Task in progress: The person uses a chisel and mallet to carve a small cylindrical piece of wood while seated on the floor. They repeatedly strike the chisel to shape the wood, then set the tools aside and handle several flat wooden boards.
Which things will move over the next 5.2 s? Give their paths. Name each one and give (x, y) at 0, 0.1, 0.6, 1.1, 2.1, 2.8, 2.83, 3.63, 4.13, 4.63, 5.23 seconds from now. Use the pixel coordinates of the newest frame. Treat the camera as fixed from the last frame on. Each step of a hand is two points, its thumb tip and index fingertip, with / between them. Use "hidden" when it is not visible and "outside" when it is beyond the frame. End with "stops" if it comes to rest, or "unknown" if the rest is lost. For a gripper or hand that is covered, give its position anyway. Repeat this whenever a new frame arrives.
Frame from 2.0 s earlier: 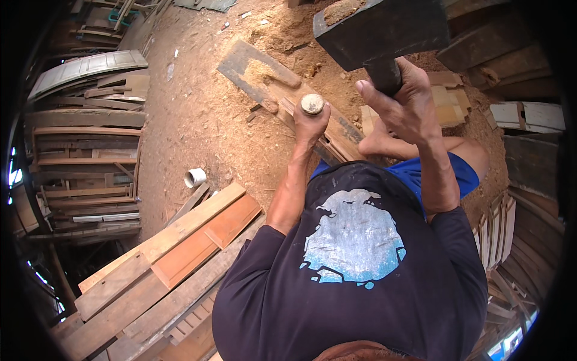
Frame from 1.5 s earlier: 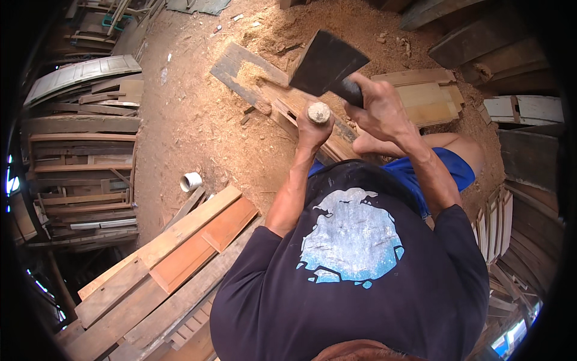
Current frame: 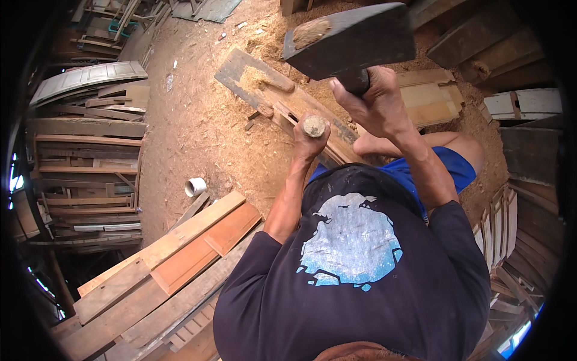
black-handled steel hatchet: (352, 61) (348, 85) (329, 79) (348, 73) (330, 96) (363, 73) (364, 72) (313, 109) (354, 57) (306, 84) (326, 56)
narrow chisel with light wooden handle: (314, 126) (313, 128) (308, 111) (303, 124) (313, 132) (285, 111) (286, 113) (304, 129) (270, 92) (291, 110) (285, 102)
left hand: (328, 124)/(319, 122) (327, 125)/(319, 123) (326, 112)/(320, 111) (321, 120)/(313, 119) (327, 129)/(320, 123) (302, 105)/(294, 107) (304, 109)/(296, 110) (319, 125)/(311, 114) (291, 87)/(283, 88) (308, 105)/(298, 101) (302, 100)/(295, 98)
right hand: (336, 96)/(341, 81) (334, 109)/(336, 95) (333, 113)/(331, 98) (330, 104)/(332, 96) (328, 120)/(324, 106) (346, 102)/(347, 91) (347, 101)/(349, 91) (332, 119)/(329, 110) (335, 87)/(343, 78) (321, 101)/(319, 90) (314, 86)/(317, 73)

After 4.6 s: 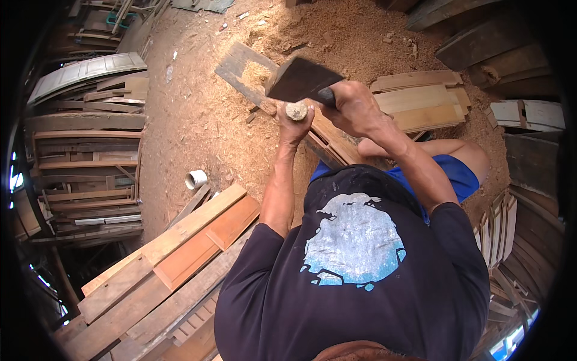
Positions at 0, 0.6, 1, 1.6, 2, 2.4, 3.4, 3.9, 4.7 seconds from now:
black-handled steel hatchet: (314, 88) (338, 64) (314, 78) (300, 73) (307, 73) (346, 51) (298, 80) (305, 67) (298, 86)
narrow chisel with light wooden handle: (296, 111) (290, 103) (291, 115) (288, 112) (284, 105) (279, 89) (285, 114) (285, 105) (292, 107)
left hand: (313, 106)/(304, 102) (307, 101)/(300, 99) (309, 110)/(301, 106) (305, 108)/(298, 104) (300, 99)/(293, 100) (298, 86)/(291, 85) (303, 108)/(295, 102) (302, 102)/(296, 97) (306, 103)/(298, 97)
right hand: (329, 107)/(327, 95) (324, 95)/(327, 81) (322, 103)/(321, 86) (309, 100)/(309, 84) (320, 103)/(320, 85) (332, 86)/(339, 77) (307, 103)/(302, 88) (311, 94)/(310, 80) (319, 110)/(316, 94)

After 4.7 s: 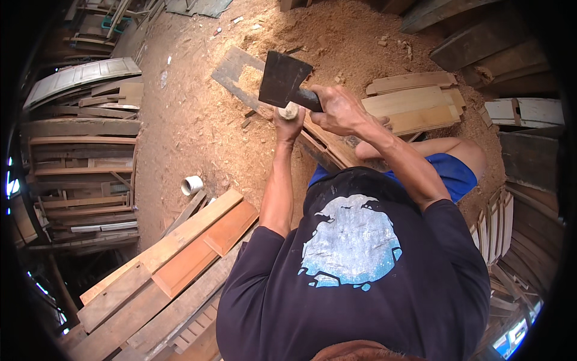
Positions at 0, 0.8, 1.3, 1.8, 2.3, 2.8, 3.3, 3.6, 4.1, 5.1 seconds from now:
black-handled steel hatchet: (296, 90) (326, 78) (320, 100) (417, 101) (483, 130) (485, 157) (454, 174) (454, 180) (418, 156) (420, 145)
narrow chisel with light wooden handle: (288, 111) (292, 119) (299, 124) (370, 128) (464, 163) hidden hidden hidden hidden hidden
left hand: (302, 107)/(294, 101) (309, 116)/(303, 116) (316, 120)/(308, 115) (381, 132)/(389, 119) (386, 154)/(387, 123) (323, 148)/(310, 148) (319, 153)/(312, 155) (317, 153)/(311, 157) (313, 155)/(308, 159) (316, 161)/(312, 166)
right hand: (316, 114)/(313, 98) (330, 113)/(326, 93) (336, 127)/(332, 109) (400, 121)/(400, 120) (471, 139)/(470, 131) (470, 164)/(468, 166) (443, 171)/(442, 176) (444, 177)/(443, 181) (408, 168)/(408, 168) (406, 164)/(410, 164)

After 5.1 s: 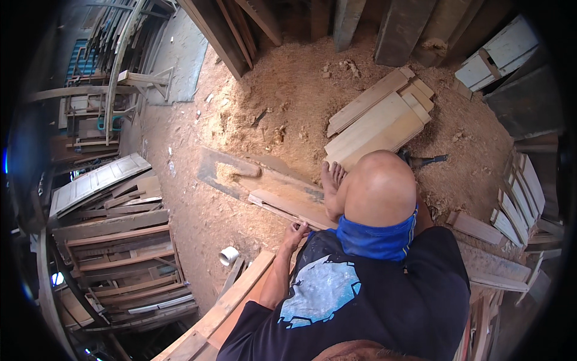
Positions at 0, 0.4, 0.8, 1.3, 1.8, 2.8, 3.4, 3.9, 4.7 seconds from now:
black-handled steel hatchet: (405, 159) (405, 160) (428, 161) (445, 129) (422, 34) (338, 181) (305, 176) (230, 205) (307, 180)
wide chisel with dark, pale-topped handle: (426, 161) (426, 161) (439, 140) (456, 110) outside (239, 215) (249, 206) (260, 211) (286, 231)
left hand: (306, 221)/(305, 225) (305, 221)/(304, 225) (305, 221)/(305, 222) (305, 219)/(309, 225) (284, 180)/(271, 161) (251, 201)/(250, 204) (268, 195)/(268, 200) (275, 194)/(272, 198) (302, 218)/(299, 217)
right hand: (396, 186)/(402, 183) (399, 182)/(405, 180) (412, 170)/(416, 170) (433, 125)/(442, 122) (397, 51)/(397, 37) (327, 201)/(325, 194) (296, 202)/(305, 192) (246, 212)/(240, 200) (305, 205)/(311, 199)

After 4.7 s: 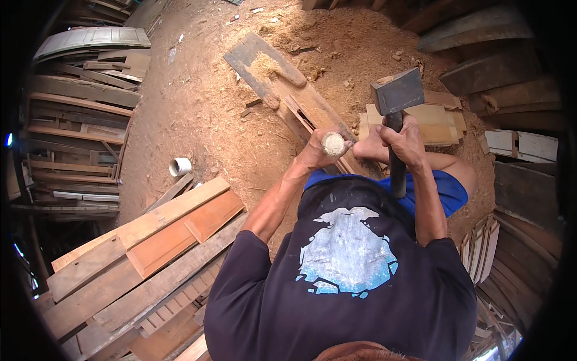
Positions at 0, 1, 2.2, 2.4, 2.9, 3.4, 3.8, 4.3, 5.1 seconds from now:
black-handled steel hatchet: (396, 106) (397, 113) (376, 99) (380, 103) (384, 110) (398, 98) (414, 88) (322, 73) (312, 42)
wide chisel with dark, pale-topped handle: (333, 144) (294, 107) (261, 97) (266, 96) (262, 87) (258, 80) (261, 77) (292, 86) (296, 82)
left hand: (350, 142)/(346, 140) (313, 96)/(309, 97) (280, 82)/(275, 80) (287, 82)/(281, 81) (282, 82)/(274, 74) (277, 71)/(273, 76) (280, 70)/(276, 73) (313, 78)/(309, 72) (307, 82)/(299, 74)
right hand: (379, 127)/(383, 126) (381, 135)/(385, 136) (362, 120)/(366, 123) (365, 125)/(370, 124) (370, 134)/(374, 130) (375, 121)/(379, 115) (381, 109)/(386, 104) (334, 85)/(338, 75) (314, 70)/(314, 56)

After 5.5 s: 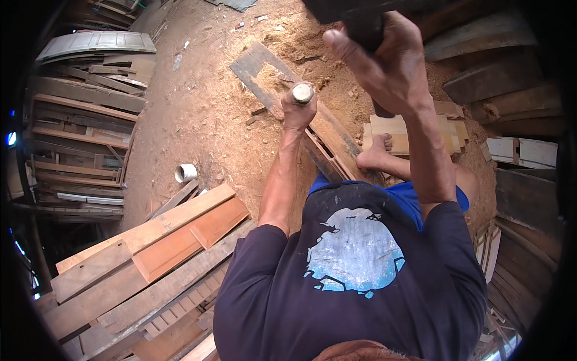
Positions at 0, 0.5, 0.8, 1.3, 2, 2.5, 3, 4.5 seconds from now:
black-handled steel hatchet: (361, 14) (341, 65) (344, 31) (343, 91) (364, 139) (366, 141) (364, 135) (445, 161)
wide chisel with dark, pale-topped handle: (302, 94) (322, 127) (282, 85) (269, 87) (274, 92) (291, 102) (302, 104) (296, 126)
left hand: (313, 91)/(310, 87) (328, 117)/(326, 109) (295, 84)/(293, 78) (288, 85)/(283, 82) (283, 90)/(276, 90) (307, 100)/(299, 95) (317, 111)/(303, 99) (315, 117)/(308, 118)
right hand: (336, 38)/(343, 27) (339, 95)/(341, 80) (324, 58)/(330, 54) (328, 119)/(328, 106) (340, 137)/(345, 135) (341, 138)/(346, 135) (340, 132)/(342, 129) (383, 142)/(397, 135)

